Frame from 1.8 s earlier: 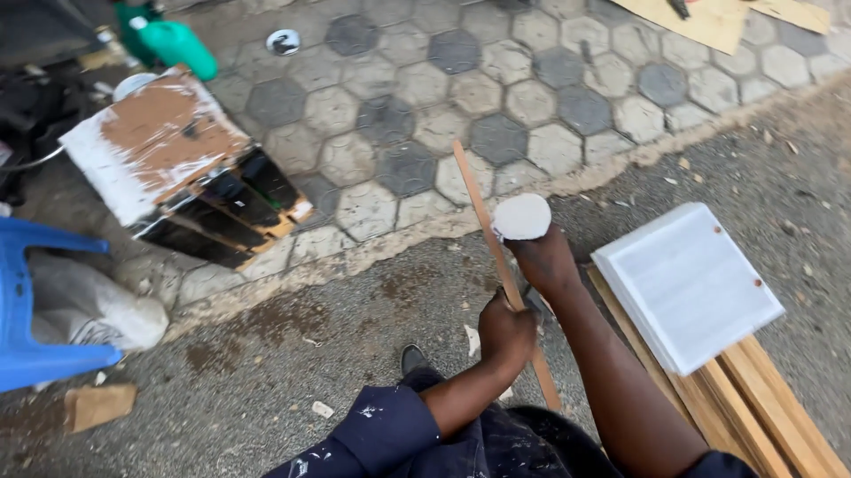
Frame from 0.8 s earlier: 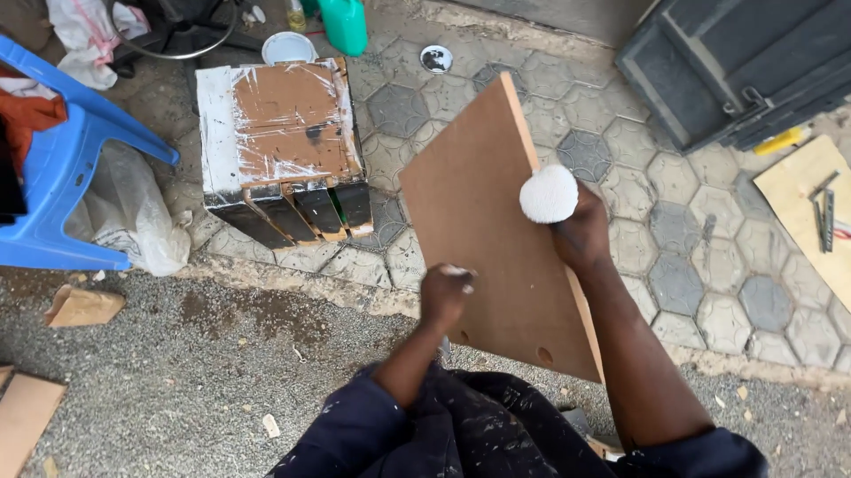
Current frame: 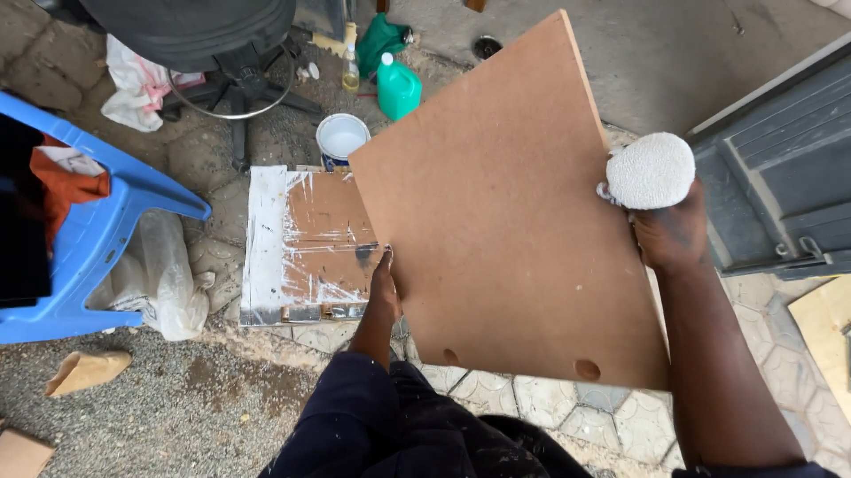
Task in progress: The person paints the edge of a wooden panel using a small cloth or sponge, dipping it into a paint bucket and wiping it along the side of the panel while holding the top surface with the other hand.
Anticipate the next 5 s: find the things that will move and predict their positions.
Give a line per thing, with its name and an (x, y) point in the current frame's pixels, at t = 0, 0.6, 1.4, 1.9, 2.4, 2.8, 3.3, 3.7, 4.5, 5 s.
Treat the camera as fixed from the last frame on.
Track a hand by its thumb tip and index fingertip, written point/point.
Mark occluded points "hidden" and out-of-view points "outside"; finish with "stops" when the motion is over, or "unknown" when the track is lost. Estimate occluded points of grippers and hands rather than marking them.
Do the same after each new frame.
brown wooden panel with two hinge holes: (512, 219) (395, 227) (341, 233) stops
white cloth paint pad: (650, 173) (456, 146) (365, 136) (399, 303) (468, 185) (570, 248) (662, 193) (726, 151) (616, 94) (566, 20)
left hand: (389, 251)/(398, 252) (319, 259)/(314, 282) (372, 231)/(371, 229) (390, 308)/(405, 302) (470, 325)/(471, 336) (501, 321)/(506, 323) (604, 262)/(614, 269) (688, 198)/(682, 204) (551, 142)/(559, 147) (528, 87)/(530, 97)
right hand: (605, 187)/(622, 169) (443, 165)/(451, 160) (353, 147)/(347, 158) (404, 315)/(394, 319) (466, 216)/(458, 200) (570, 281)/(553, 255) (667, 223)/(636, 206) (729, 176)/(700, 155) (639, 103)/(608, 98) (583, 33)/(561, 39)

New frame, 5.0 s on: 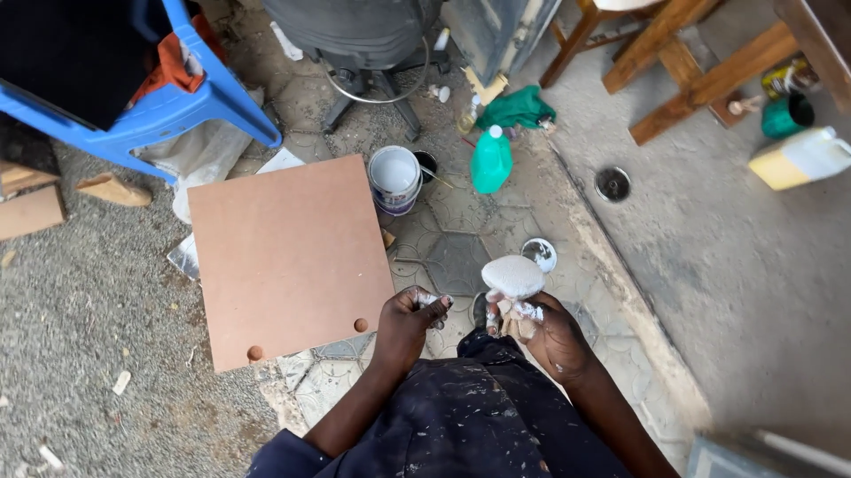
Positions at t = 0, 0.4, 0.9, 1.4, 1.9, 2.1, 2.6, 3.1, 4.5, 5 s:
white cloth paint pad: (513, 278) (576, 217) (570, 194) (523, 203) (420, 160) (383, 139) (374, 155) (359, 174) (370, 147) (378, 163)
left hand: (447, 299)/(444, 308) (473, 252)/(472, 238) (507, 255)/(507, 260) (486, 263)/(487, 257) (393, 234)/(400, 235) (357, 215)/(366, 221) (344, 193)/(349, 198) (357, 225)/(335, 196) (337, 151)/(306, 141) (307, 130)/(302, 130)
right hand: (513, 306)/(498, 289) (576, 243)/(556, 215) (578, 229)/(552, 210) (532, 227)/(511, 211) (420, 181)/(413, 180) (382, 160)/(379, 161) (362, 171)/(361, 166) (347, 180)/(349, 193) (365, 162)/(360, 154) (386, 160)/(383, 159)

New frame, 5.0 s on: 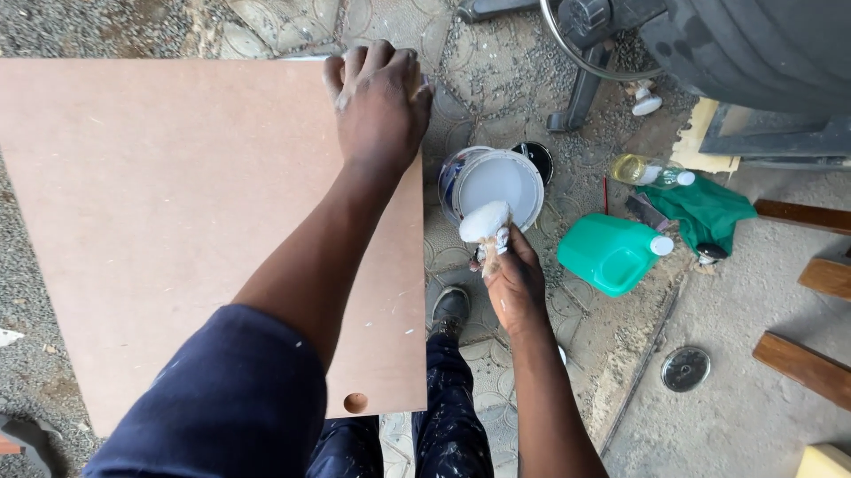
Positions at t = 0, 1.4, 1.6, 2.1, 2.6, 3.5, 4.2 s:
white cloth paint pad: (485, 223) (496, 176) (493, 176) (491, 178) (478, 198) (473, 210) (483, 196)
left hand: (419, 88)/(412, 78) (461, 210)/(441, 208) stops
right hand: (501, 240)/(498, 218) (489, 181)/(503, 171) (486, 180)/(499, 168) (489, 178)/(494, 173) (491, 188)/(488, 191) (477, 195)/(479, 198) (492, 196)/(489, 200)

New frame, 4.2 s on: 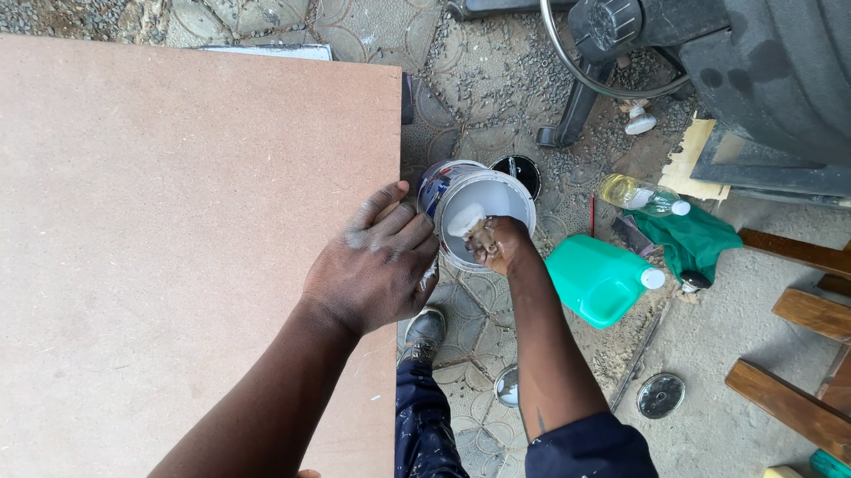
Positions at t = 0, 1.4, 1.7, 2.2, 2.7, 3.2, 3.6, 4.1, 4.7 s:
white cloth paint pad: (467, 222) (505, 310) (431, 295) (421, 132) (413, 164) (399, 342) (412, 122) (410, 305) (412, 98)
left hand: (441, 265)/(421, 253) (432, 302)/(422, 271) (377, 245)/(336, 188) (371, 245)/(335, 185) (374, 245)/(337, 187) (369, 246)/(336, 190) (376, 246)/(340, 188) (371, 244)/(340, 187) (345, 247)/(335, 184)
right hand: (477, 222)/(473, 227) (523, 327)/(509, 311) (449, 311)/(456, 292) (440, 147)/(444, 130) (425, 177)/(428, 164) (408, 319)/(404, 305) (426, 97)/(413, 98) (409, 266)/(391, 267) (430, 99)/(430, 82)

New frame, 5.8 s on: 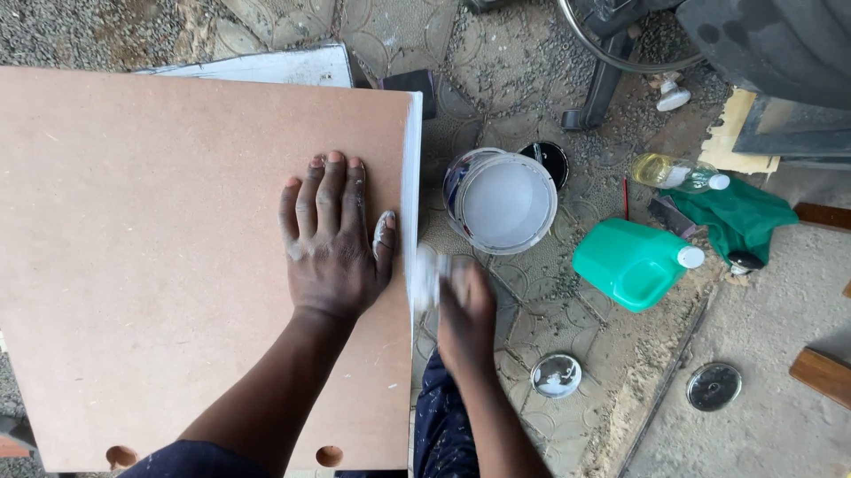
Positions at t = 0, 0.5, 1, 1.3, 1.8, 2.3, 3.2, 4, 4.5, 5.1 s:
white cloth paint pad: (427, 279) (426, 336) (430, 80) (450, 67) (410, 158) (438, 313) (454, 130) (423, 210) (428, 415) (478, 384)
left hand: (387, 212)/(353, 159) (382, 210)/(354, 157) (382, 212)/(354, 156) (378, 210)/(352, 155) (360, 216)/(353, 160) (365, 209)/(351, 159) (383, 210)/(358, 160) (388, 214)/(361, 166) (380, 219)/(358, 172) (396, 282)/(343, 235)
right hand: (440, 267)/(444, 268) (439, 320)/(434, 312) (429, 30)/(420, 32) (455, 31)/(446, 32) (418, 178)/(423, 159) (447, 327)/(458, 302) (482, 137)/(468, 129) (441, 221)/(447, 204) (457, 424)/(442, 396) (488, 395)/(487, 373)

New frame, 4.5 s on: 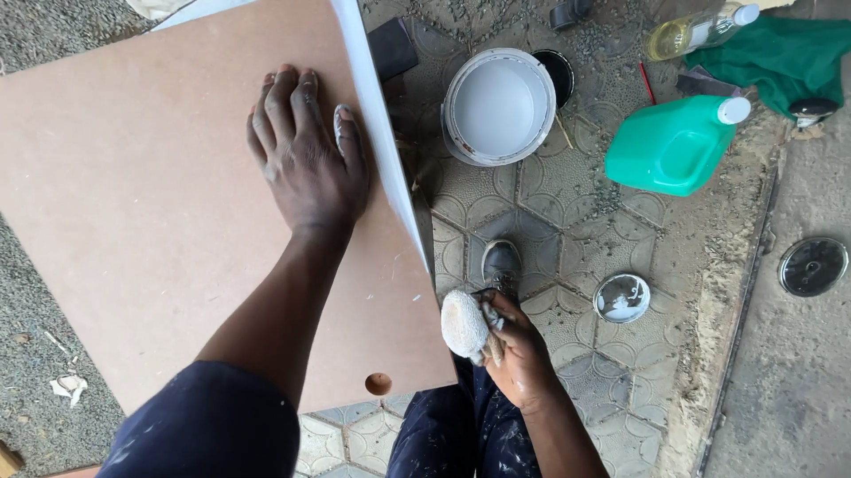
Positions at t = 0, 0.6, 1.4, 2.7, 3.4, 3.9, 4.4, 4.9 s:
white cloth paint pad: (464, 324) (509, 284) (452, 219) (360, 55) (450, 254) outside outside (422, 133)
left hand: (343, 112)/(312, 75) (388, 187)/(322, 151) (389, 182)/(322, 148) (364, 193)/(325, 150) (359, 203)/(325, 155) (360, 192)/(318, 150) (366, 185)/(318, 146) (373, 187)/(324, 146)
right hand: (494, 324)/(476, 306) (521, 291)/(517, 272) (464, 211)/(458, 210) (368, 74)/(398, 82) (478, 266)/(436, 254) outside outside (411, 110)/(396, 111)

